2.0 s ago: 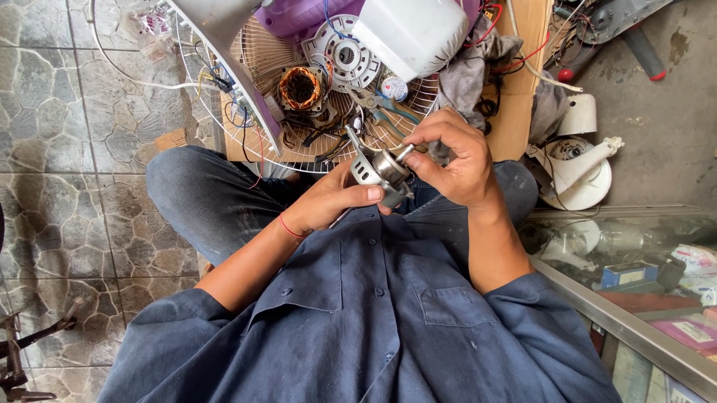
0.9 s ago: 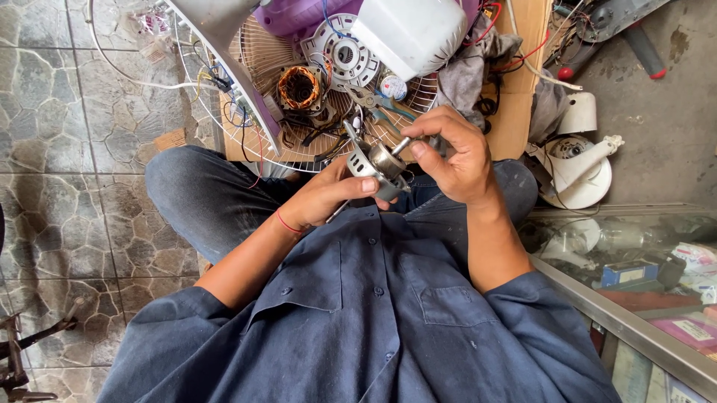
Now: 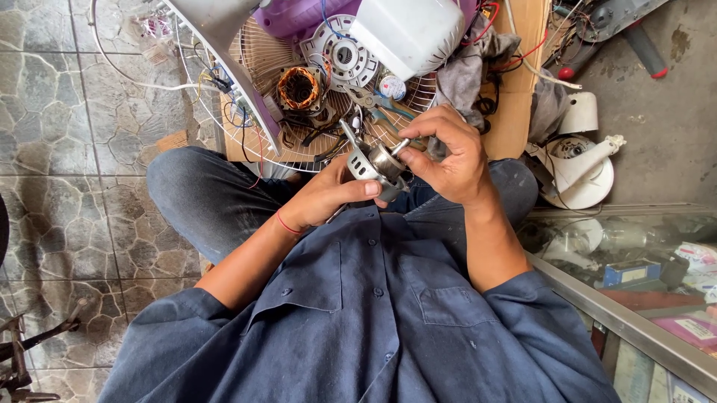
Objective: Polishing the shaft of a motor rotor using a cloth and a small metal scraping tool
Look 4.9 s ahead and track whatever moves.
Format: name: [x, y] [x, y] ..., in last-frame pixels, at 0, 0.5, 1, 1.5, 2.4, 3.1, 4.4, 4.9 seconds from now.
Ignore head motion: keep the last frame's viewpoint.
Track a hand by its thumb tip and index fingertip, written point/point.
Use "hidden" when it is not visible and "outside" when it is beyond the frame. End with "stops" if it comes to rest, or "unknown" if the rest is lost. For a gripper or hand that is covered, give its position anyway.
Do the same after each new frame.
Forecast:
metal motor rotor with end housing: [376, 168] [375, 168] [376, 169] [375, 171] [376, 172] [358, 171] [352, 168] [344, 158]
grey cloth rag: [467, 76] [467, 76] [467, 76] [467, 76] [467, 76] [488, 84] [480, 68] [480, 68]
left hand: [380, 188]/[388, 170] [379, 190]/[387, 170] [384, 197]/[383, 162] [381, 200]/[386, 166] [377, 199]/[381, 171] [357, 194]/[370, 161] [354, 193]/[359, 166] [345, 184]/[349, 157]
right hand: [398, 149]/[400, 132] [399, 148]/[399, 134] [409, 156]/[400, 134] [396, 186]/[393, 130] [407, 148]/[400, 141] [535, 68]/[531, 72] [452, 122]/[455, 117] [439, 140]/[443, 128]

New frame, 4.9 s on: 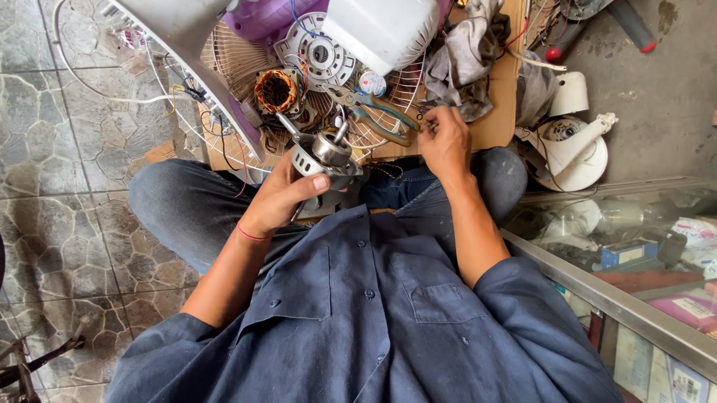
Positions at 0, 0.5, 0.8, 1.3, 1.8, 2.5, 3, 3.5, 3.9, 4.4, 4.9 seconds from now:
metal motor rotor with end housing: [326, 158] [268, 139] [264, 140] [277, 145] [281, 145] [281, 145] [267, 142] [276, 127] [293, 44] [277, 59] [269, 54]
white plastic motor cover: [381, 29] [381, 29] [381, 29] [381, 29] [381, 29] [381, 29] [381, 29] [381, 29] [381, 7] outside [407, 13]
left hand: [328, 185]/[332, 156] [269, 164]/[272, 132] [273, 167]/[277, 128] [281, 163]/[290, 141] [283, 162]/[295, 140] [288, 165]/[295, 134] [276, 161]/[281, 129] [287, 151]/[287, 114] [302, 74]/[308, 32] [278, 86]/[296, 48] [269, 80]/[289, 41]
right hand: [426, 130]/[429, 118] [336, 136]/[327, 130] [317, 131]/[309, 131] [323, 104]/[319, 108] [434, 97]/[425, 91] [420, 129]/[417, 122] [389, 111]/[382, 107] [330, 108]/[324, 107] [375, 77]/outside outside [423, 16]/outside

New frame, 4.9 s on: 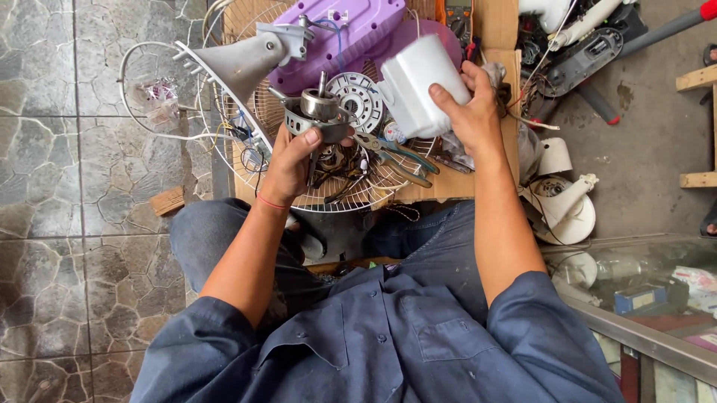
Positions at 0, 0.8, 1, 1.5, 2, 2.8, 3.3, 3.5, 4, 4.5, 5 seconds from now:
metal motor rotor with end housing: [317, 115] [361, 143] [368, 146] [369, 150] [350, 135] [337, 135] stops
grey cloth rag: [482, 112] [482, 112] [482, 112] [482, 112] [475, 131] [540, 134] [508, 124] [538, 101] [494, 77] stops
purple plastic fan base: [336, 39] [327, 23] [326, 24] [332, 39] [322, 67] stops
black tape roll: hidden hidden hidden hidden hidden hidden hidden hidden hidden [465, 116] [482, 98]
left hand: [317, 137]/[332, 106] [356, 165]/[374, 134] [362, 166]/[379, 136] [363, 169]/[380, 141] [342, 154]/[368, 133] [322, 154]/[352, 135] [326, 155]/[355, 137] [314, 154]/[352, 138] [327, 155]/[355, 137] stops
right hand: [435, 90]/[465, 66] outside outside outside [484, 121]/[479, 101] [603, 83]/[618, 70] [518, 119]/[515, 97] [544, 89]/[545, 71] [447, 130]/[457, 121] [462, 119]/[467, 109] [500, 99]/[494, 96]

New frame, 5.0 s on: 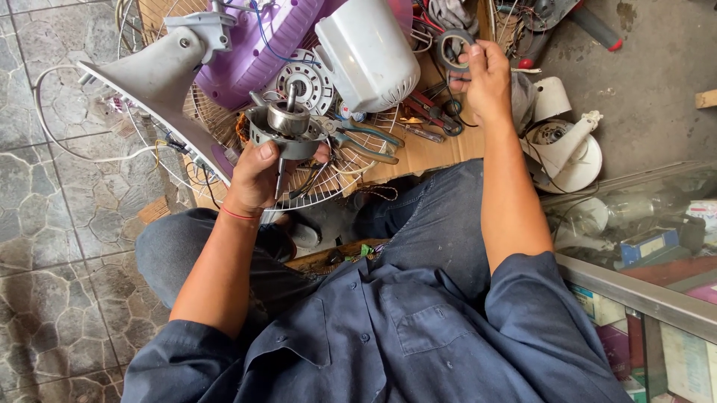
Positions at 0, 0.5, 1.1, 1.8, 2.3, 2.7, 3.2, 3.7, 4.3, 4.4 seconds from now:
metal motor rotor with end housing: [285, 129] [287, 128] [283, 129] [306, 152] [308, 148] [303, 151] [306, 145] [315, 145] [308, 151] [308, 151]
black tape roll: [455, 50] [447, 68] hidden hidden hidden hidden hidden hidden hidden hidden
red utility knife: [427, 110] [427, 110] [449, 78] [452, 112] [418, 129] [371, 132] [383, 124] [301, 140] [293, 142] [293, 141]
left hand: [273, 150]/[307, 123] [275, 151]/[308, 123] [271, 150]/[308, 124] [310, 185]/[323, 147] [329, 183]/[312, 135] [311, 176]/[319, 144] [280, 158]/[332, 151] [298, 162]/[339, 154] [303, 167]/[333, 149] [305, 169]/[331, 147]
right hand: [474, 48]/[468, 45] [442, 71]/[455, 58] [461, 89]/[452, 92] [475, 102]/[439, 86] [458, 109]/[460, 94] [457, 140]/[444, 102] [424, 146]/[417, 100] [354, 128]/[355, 103] stops

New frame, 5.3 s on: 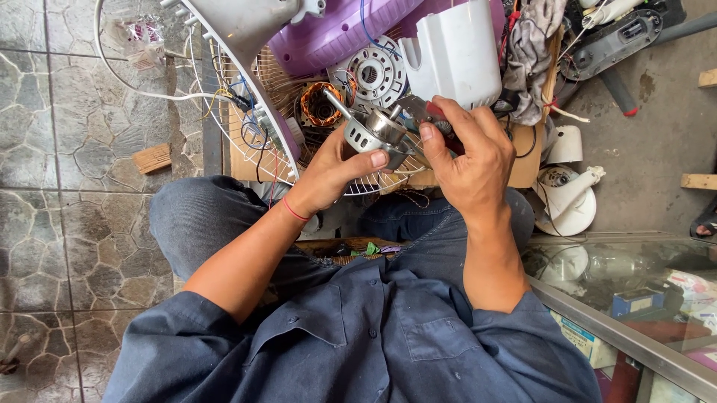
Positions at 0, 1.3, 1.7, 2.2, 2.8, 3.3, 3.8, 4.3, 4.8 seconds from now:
left hand: [381, 160]/[383, 136] [399, 172]/[382, 131] [403, 172]/[383, 129] [402, 173]/[383, 131] [404, 171]/[385, 129] [402, 174]/[382, 128] [399, 174]/[382, 126] [397, 173]/[383, 128] [394, 170]/[383, 131]

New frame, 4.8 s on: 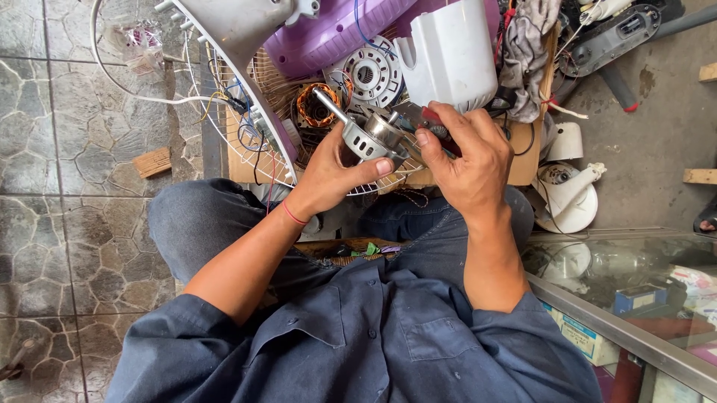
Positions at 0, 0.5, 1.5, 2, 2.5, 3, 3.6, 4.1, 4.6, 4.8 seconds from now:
left hand: [391, 170]/[379, 130] [389, 167]/[380, 135] [382, 163]/[379, 139] [378, 162]/[380, 140] [379, 159]/[381, 139] [379, 158]/[382, 139] [377, 153]/[381, 142] [373, 152]/[382, 149] [369, 154]/[385, 153] [367, 154]/[384, 154]

